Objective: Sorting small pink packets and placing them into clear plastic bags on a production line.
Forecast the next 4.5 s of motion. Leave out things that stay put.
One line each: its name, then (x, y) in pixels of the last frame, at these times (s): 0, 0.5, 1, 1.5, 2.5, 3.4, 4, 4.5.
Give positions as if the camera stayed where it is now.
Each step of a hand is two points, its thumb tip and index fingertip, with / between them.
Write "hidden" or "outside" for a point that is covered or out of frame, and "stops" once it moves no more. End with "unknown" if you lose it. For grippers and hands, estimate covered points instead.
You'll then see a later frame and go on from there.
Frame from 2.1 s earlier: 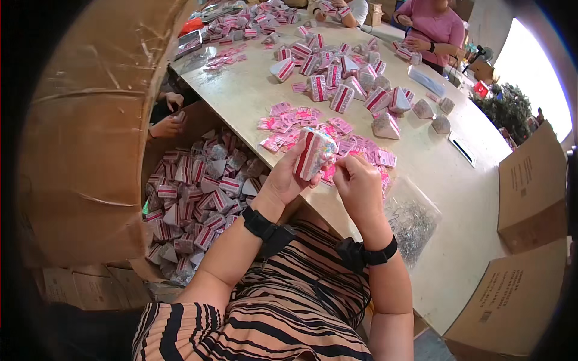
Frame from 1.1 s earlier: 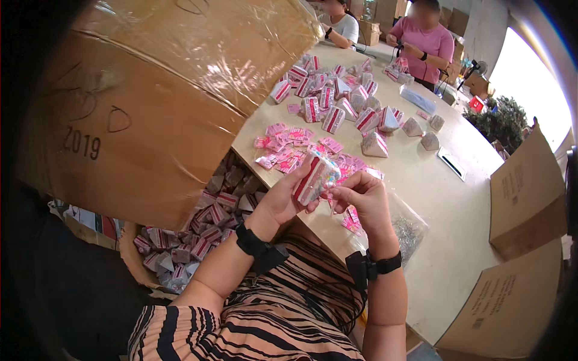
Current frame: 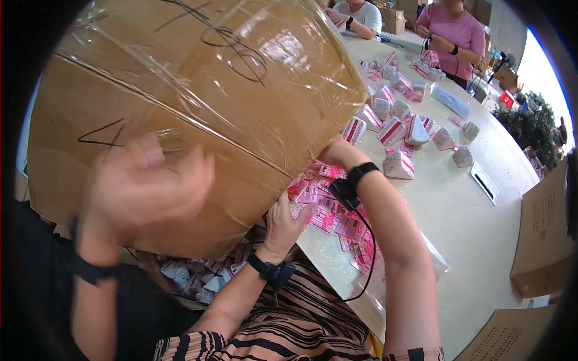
left hand: (313, 207)/(291, 185) (292, 199)/(285, 179) (322, 207)/(300, 176) (333, 252)/(329, 194) (339, 234)/(335, 183) (341, 232)/(336, 186) stops
right hand: (302, 156)/(298, 140) (282, 169)/(277, 153) (333, 186)/(340, 160) (338, 207)/(344, 168) unknown

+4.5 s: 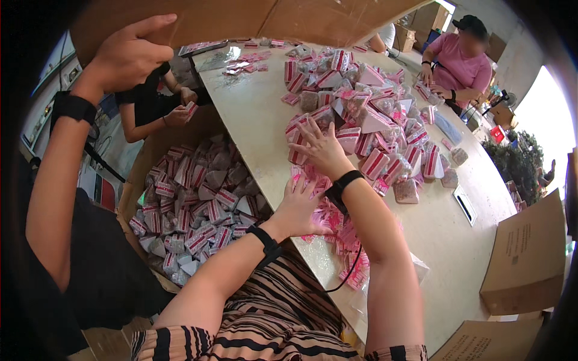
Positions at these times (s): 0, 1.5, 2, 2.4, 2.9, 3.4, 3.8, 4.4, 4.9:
heap of triangular pouches: (363, 117) (369, 102) (377, 101) (375, 96) (381, 108) (380, 123) stops
left hand: (329, 231)/(327, 187) (334, 235)/(334, 191) (328, 237)/(329, 194) (326, 238)/(326, 194) (330, 231)/(329, 188) (328, 227)/(325, 183) (332, 225)/(325, 181) (336, 228)/(339, 222) (371, 275)/(373, 271)
right hand: (306, 157)/(289, 140) (401, 139)/(400, 134) (306, 118)/(304, 111) (382, 152)/(392, 125) (421, 168)/(423, 154) (411, 269)/(413, 259) (388, 280)/(391, 279) (395, 279)/(396, 280) (386, 282)/(389, 283)

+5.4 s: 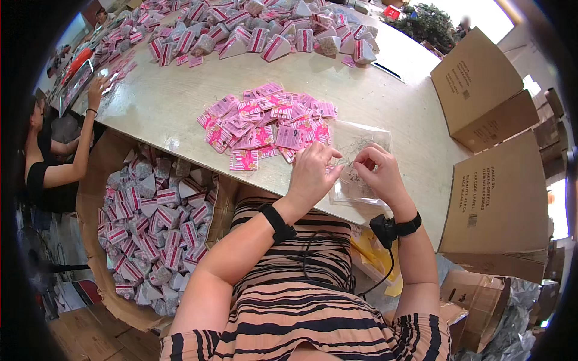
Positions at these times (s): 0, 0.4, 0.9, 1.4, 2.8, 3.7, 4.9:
small metal pin: hidden (358, 159) (335, 164) hidden hidden hidden hidden
left hand: (342, 166)/(338, 161) (337, 164)/(334, 162) (332, 168)/(329, 166) (226, 242)/(217, 232) (194, 353)/(198, 354) (161, 346)/(167, 339) (241, 336)/(243, 330)
right hand: (356, 165)/(360, 163) (359, 164)/(362, 162) (347, 166)/(347, 159) (348, 172)/(342, 169) (288, 227)/(282, 229) (267, 238)/(262, 241) (205, 335)/(204, 337)

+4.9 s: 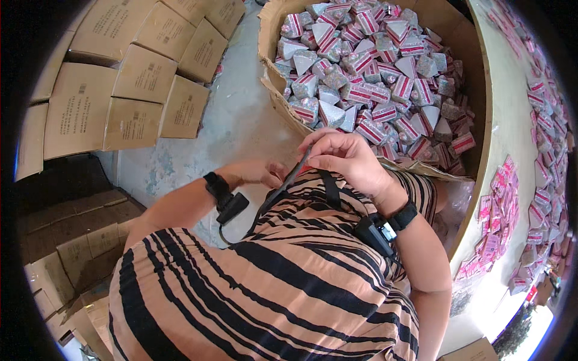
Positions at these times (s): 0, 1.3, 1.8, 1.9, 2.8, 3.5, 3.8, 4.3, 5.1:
left hand: (281, 185)/(286, 185) (307, 102)/(314, 110) (313, 159)/(319, 159) (312, 167)/(312, 164) (325, 191)/(322, 185) (329, 173)/(331, 170) (327, 187)/(330, 184) (331, 201)/(325, 188) (319, 189)/(320, 180)
right hand: (312, 164)/(309, 162) (376, 178)/(374, 176) (364, 195)/(363, 195) (365, 196)/(365, 198) (344, 203)/(342, 201) (330, 192)/(330, 192) (332, 182)/(332, 182) (335, 169)/(337, 170) (333, 169)/(331, 169)

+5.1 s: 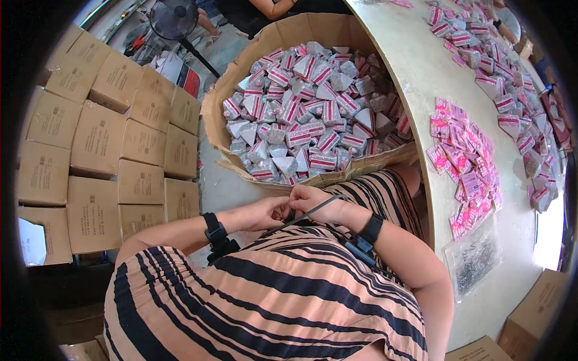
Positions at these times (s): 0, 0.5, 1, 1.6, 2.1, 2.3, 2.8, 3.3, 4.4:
left hand: (287, 225)/(285, 217) (286, 227)/(289, 225) (282, 229)/(279, 227) (273, 187)/(272, 192) outside (411, 129)/(415, 128) (433, 163)/(432, 160) (428, 169)/(425, 171) (443, 163)/(440, 167)
right hand: (289, 204)/(290, 205) (292, 202)/(293, 205) (290, 203)/(290, 206) (293, 197)/(295, 199) (363, 172)/(365, 173) (412, 159)/(416, 159) (439, 170)/(439, 172) (435, 171)/(437, 172) (506, 175)/(501, 175)

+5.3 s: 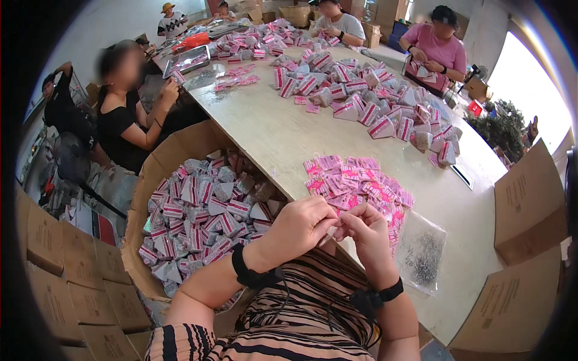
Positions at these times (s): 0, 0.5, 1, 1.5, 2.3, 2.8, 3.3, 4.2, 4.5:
triangular glitter pouch with pink stripe: hidden hidden hidden (230, 222) (244, 211) (257, 209) (255, 211) (260, 208) (297, 194)
pink paper tag: (331, 234) (333, 244) hidden hidden (288, 233) hidden hidden (272, 232) (310, 176)
small metal pin: (339, 218) (330, 229) (305, 238) (294, 239) (269, 228) (271, 217) (269, 219) (273, 218) hidden
left hand: (331, 222)/(332, 217) (324, 236)/(334, 220) (304, 242)/(303, 245) (231, 239)/(224, 234) (236, 212)/(239, 206) (254, 212)/(250, 198) (257, 216)/(251, 200) (260, 210)/(260, 199) (256, 213)/(255, 212)
right hand: (347, 214)/(348, 218) (334, 229)/(333, 231) (313, 245)/(310, 240) (302, 244)/(300, 240) (277, 231)/(277, 228) (273, 221)/(278, 219) (272, 225)/(278, 223) (275, 216)/(277, 219) (315, 158)/(315, 166)

